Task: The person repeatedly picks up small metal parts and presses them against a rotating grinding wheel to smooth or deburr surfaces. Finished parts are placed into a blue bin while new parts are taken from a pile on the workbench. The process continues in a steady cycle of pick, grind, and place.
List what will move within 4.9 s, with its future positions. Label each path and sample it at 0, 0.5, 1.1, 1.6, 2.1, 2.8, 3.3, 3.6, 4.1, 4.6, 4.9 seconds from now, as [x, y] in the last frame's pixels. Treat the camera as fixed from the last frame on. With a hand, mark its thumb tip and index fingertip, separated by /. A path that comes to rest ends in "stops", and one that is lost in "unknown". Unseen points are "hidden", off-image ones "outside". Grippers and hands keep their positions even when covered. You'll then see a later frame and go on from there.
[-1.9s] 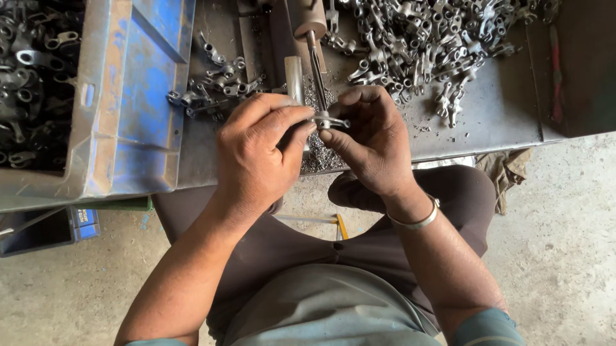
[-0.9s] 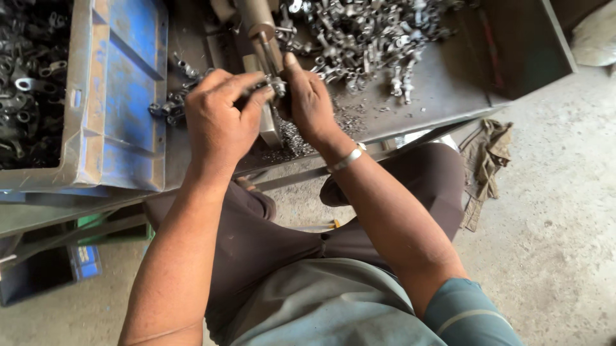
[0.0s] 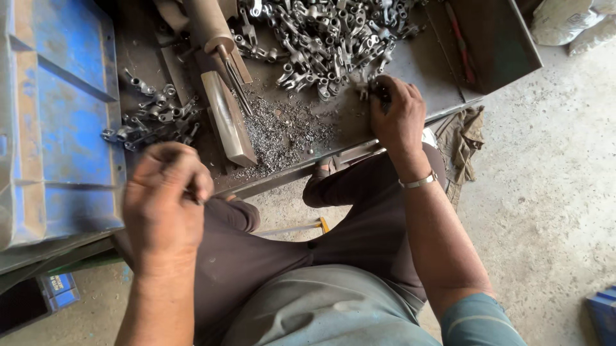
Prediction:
metal rocker arm: [378, 90] [243, 132] [245, 116] [237, 97] [169, 189] hidden hidden hidden hidden hidden hidden
metal rocker arm: hidden [351, 90] [351, 90] [351, 90] [363, 88] [254, 125] [243, 113] [237, 103] [249, 157] [183, 218] [170, 205]
left hand: [187, 152]/[184, 145] [247, 142]/[231, 113] [241, 121]/[219, 107] [228, 98]/[217, 82] [161, 152]/[158, 147] [248, 135]/[234, 116] [242, 121]/[223, 104] [234, 109]/[220, 94] [241, 161]/[230, 154] [151, 187]/[176, 194] [160, 174]/[168, 173]
right hand: [377, 94]/[381, 76] [265, 125]/[265, 83] [265, 79]/[263, 124] [252, 69]/[240, 106] [354, 87]/[362, 68] [271, 141]/[279, 94] [267, 80]/[268, 125] [258, 73]/[248, 114] [280, 111]/[274, 137] [329, 106]/[330, 92] [328, 111]/[329, 89]

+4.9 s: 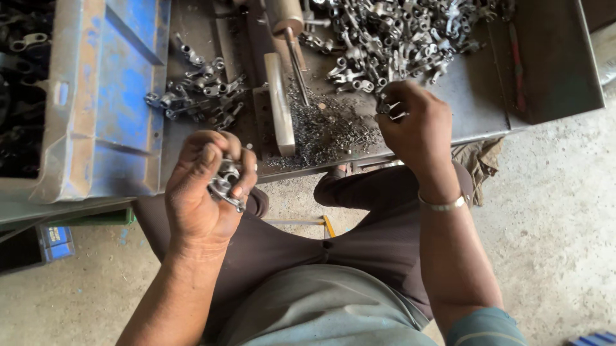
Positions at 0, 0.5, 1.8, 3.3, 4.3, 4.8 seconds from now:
metal rocker arm: [391, 109] [309, 110] [292, 86] hidden hidden hidden
metal rocker arm: hidden hidden hidden [326, 148] [301, 119] [308, 84]
left hand: [215, 152]/[221, 152] [301, 124]/[287, 105] [290, 93]/[282, 79] [261, 146]/[247, 126] [299, 127]/[288, 109] [301, 92]/[286, 70]
right hand: [375, 114]/[381, 90] [316, 112]/[328, 85] [314, 56]/[296, 98] [340, 127]/[330, 110] [323, 87]/[326, 87] [329, 45]/[314, 79]

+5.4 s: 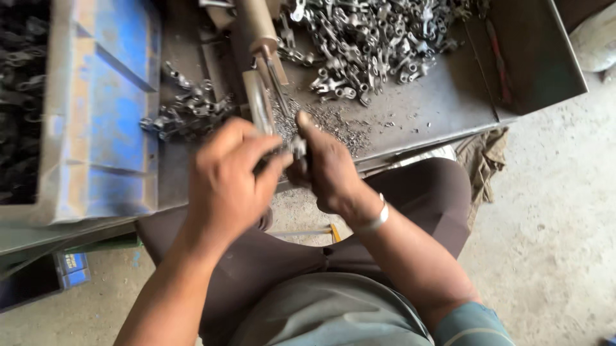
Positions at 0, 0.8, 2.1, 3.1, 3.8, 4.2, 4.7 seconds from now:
metal rocker arm: [295, 147] [269, 205] hidden hidden hidden hidden hidden
metal rocker arm: hidden [420, 84] [287, 115] [234, 168] hidden hidden hidden
metal rocker arm: hidden hidden [400, 80] [415, 97] [302, 158] [295, 158] [285, 137]
left hand: [292, 151]/[281, 135] [259, 204]/[278, 189] [281, 120]/[264, 101] [255, 153]/[248, 146] [310, 178]/[303, 151] [304, 169]/[295, 156] [295, 157]/[281, 134]
right hand: [306, 109]/[298, 143] [409, 78]/[410, 74] [304, 81]/[300, 127] [401, 98]/[408, 84] [338, 157]/[331, 160] [321, 172]/[322, 163] [310, 162]/[317, 147]

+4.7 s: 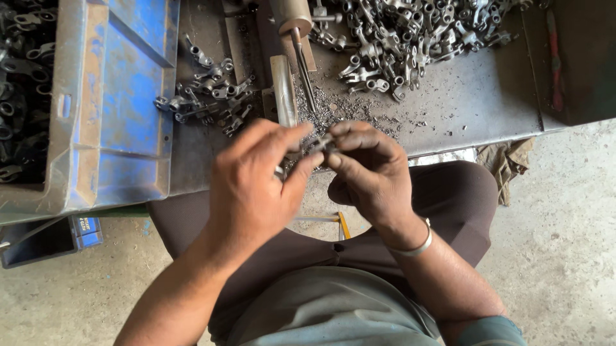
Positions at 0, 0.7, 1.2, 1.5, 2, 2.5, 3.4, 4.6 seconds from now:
metal rocker arm: [318, 145] [305, 101] [308, 104] [308, 88] [277, 178] hidden hidden hidden
metal rocker arm: hidden hidden hidden hidden hidden hidden [480, 62] [310, 117]
left hand: [320, 158]/[308, 131] [306, 115]/[289, 93] [301, 98]/[289, 77] [299, 75]/[287, 56] [238, 163]/[241, 152] [209, 201]/[227, 196] [228, 198]/[241, 198] [304, 121]/[288, 104]
right hand: [333, 161]/[343, 145] [339, 74]/[330, 121] [335, 42]/[312, 92] [326, 22]/[299, 70] [365, 94]/[368, 106] [457, 13]/outside [479, 71]/[499, 43] [332, 87]/[320, 130]

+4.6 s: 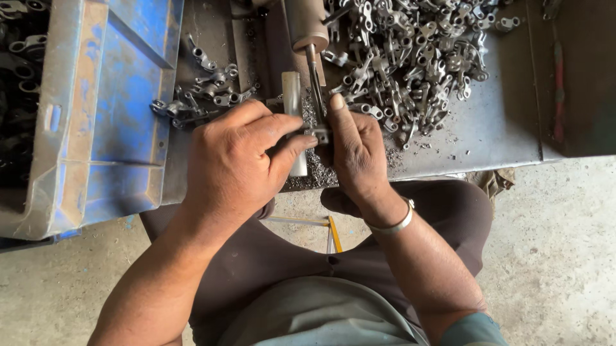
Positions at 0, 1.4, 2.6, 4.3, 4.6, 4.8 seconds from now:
metal rocker arm: [318, 135] [225, 222] hidden hidden hidden hidden
metal rocker arm: hidden [420, 133] [324, 125] [171, 121] hidden hidden
metal rocker arm: hidden hidden hidden [419, 118] [433, 133] [371, 154]
left hand: [313, 141]/[297, 122] [190, 204]/[212, 196] [310, 134]/[300, 115] [123, 156]/[98, 136] [34, 85]/outside [289, 184]/[271, 163]
right hand: [342, 104]/[325, 146] [412, 130]/[426, 118] [358, 109]/[337, 133] [415, 129]/[431, 110] [416, 140]/[445, 101] [386, 147]/[389, 109]

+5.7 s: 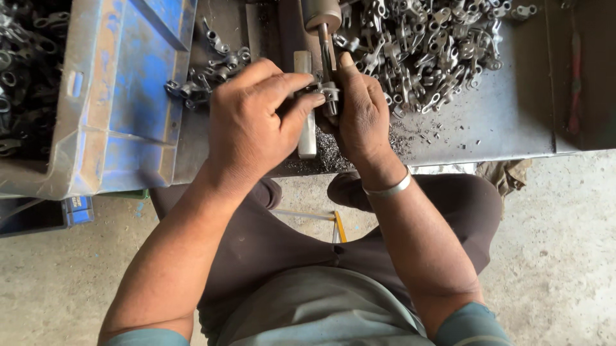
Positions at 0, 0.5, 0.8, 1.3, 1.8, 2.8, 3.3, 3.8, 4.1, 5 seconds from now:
metal rocker arm: [326, 92] [330, 171] [311, 183] [254, 190] hidden hidden hidden hidden hidden hidden
metal rocker arm: hidden hidden [379, 100] [377, 119] [337, 118] [327, 143] [247, 175] hidden hidden hidden
metal rocker arm: hidden hidden hidden hidden hidden hidden [405, 87] [399, 102] [334, 130] [329, 85]
left hand: [320, 98]/[307, 80] [327, 184]/[326, 155] [299, 192]/[301, 159] [248, 158]/[267, 167] [326, 123]/[315, 103] [315, 145]/[306, 131] [220, 157]/[232, 149] [286, 173]/[283, 159] [328, 145]/[325, 119] [328, 88]/[310, 74]
right hand: [354, 61]/[331, 101] [348, 131]/[331, 168] [365, 113]/[371, 108] [380, 117]/[384, 96] [354, 125]/[369, 103] [355, 112]/[326, 138] [396, 85]/[406, 66] [392, 111]/[423, 66] [340, 139]/[366, 94] [363, 52]/[338, 92]

